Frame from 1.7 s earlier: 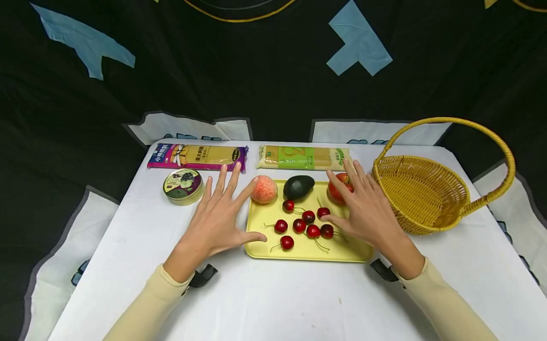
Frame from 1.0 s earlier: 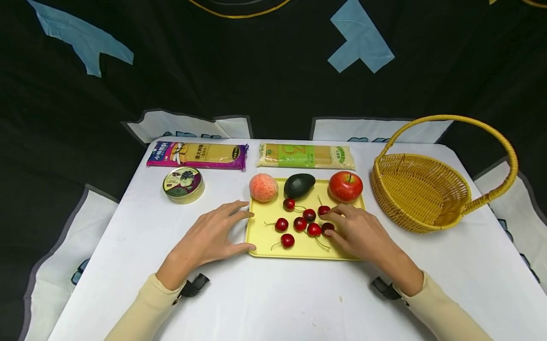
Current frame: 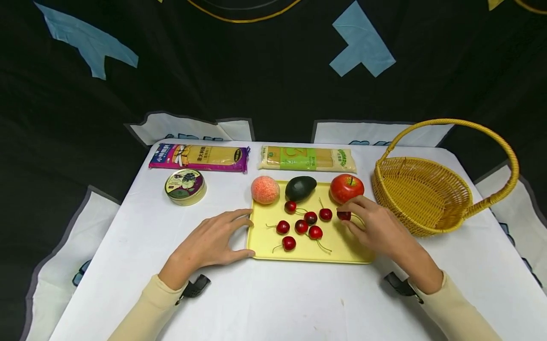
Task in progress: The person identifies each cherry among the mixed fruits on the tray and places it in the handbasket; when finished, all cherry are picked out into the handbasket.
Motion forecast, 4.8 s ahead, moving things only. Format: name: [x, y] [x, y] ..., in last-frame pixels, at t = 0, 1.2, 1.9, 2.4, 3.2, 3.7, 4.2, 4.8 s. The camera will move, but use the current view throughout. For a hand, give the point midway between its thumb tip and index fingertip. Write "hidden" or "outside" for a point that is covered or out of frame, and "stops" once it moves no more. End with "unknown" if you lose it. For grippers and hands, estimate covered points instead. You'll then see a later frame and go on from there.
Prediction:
dark red cherry: [344, 215] [394, 179] [392, 183] stops
right hand: [333, 218] [385, 179] [381, 183] [381, 181] [356, 185] [329, 201] [318, 212] [315, 216]

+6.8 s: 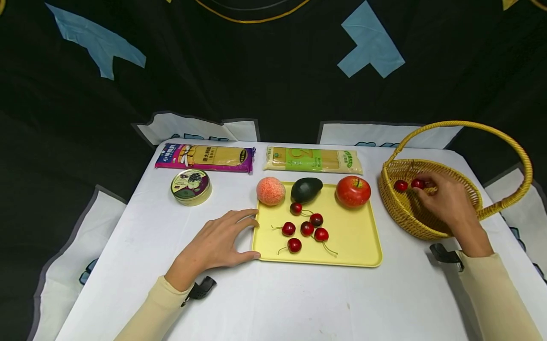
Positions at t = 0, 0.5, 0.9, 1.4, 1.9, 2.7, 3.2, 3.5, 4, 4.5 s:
bright red cherry: [321, 235] [321, 235] [321, 235] [321, 235] [321, 235] [321, 235] [321, 234] [322, 236] [341, 226] [378, 206]
right hand: [409, 185] [408, 187] [408, 188] [404, 185] [378, 191] [326, 224] [313, 235] [313, 237] [332, 228] [369, 208]

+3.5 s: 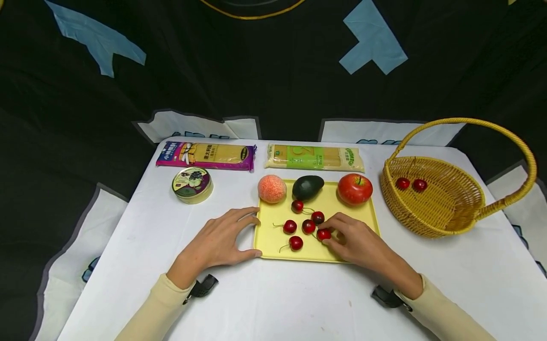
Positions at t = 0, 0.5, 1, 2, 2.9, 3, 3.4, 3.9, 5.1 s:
bright red cherry: [324, 234] [343, 224] [379, 204] [426, 189] stops
right hand: [314, 235] [334, 226] [370, 206] [415, 190] [419, 184] [418, 184] [418, 183] [408, 178] [333, 187]

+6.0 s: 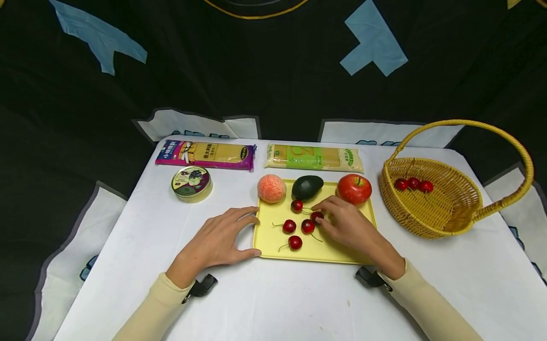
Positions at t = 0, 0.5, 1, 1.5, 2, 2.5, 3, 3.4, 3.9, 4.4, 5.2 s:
blackish red cherry: [317, 218] [319, 217] [325, 214] [353, 201] [395, 185] [416, 187] [419, 188] stops
right hand: [308, 216] [309, 219] [315, 217] [344, 203] [385, 187] [406, 189] [410, 191] [409, 191] [409, 191] [391, 180] [337, 189]

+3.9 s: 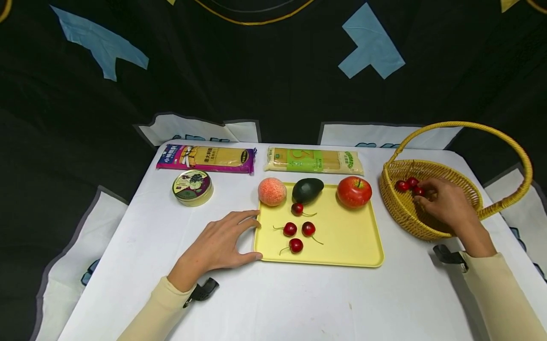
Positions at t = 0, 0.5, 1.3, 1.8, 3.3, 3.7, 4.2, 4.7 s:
dark red cherry: [309, 229] [309, 229] [309, 229] [309, 229] [332, 206] [376, 184] [401, 184] [407, 190]
right hand: [409, 193] [391, 181] [337, 191] [313, 210] [322, 209] [365, 186] [390, 185] [395, 189]

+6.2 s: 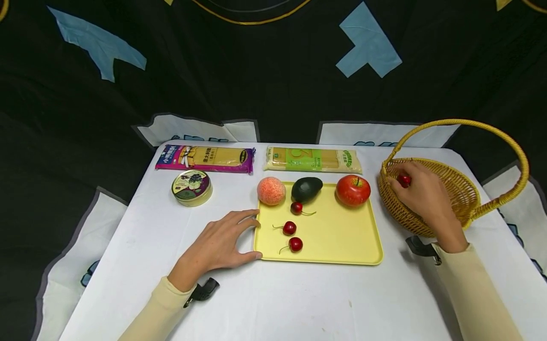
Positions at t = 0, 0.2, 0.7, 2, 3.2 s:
dark red cherry: [297, 208] [297, 208] [297, 208] [296, 210] [330, 199]
right hand: [382, 175] [369, 172] [330, 180] [287, 213] [322, 201]

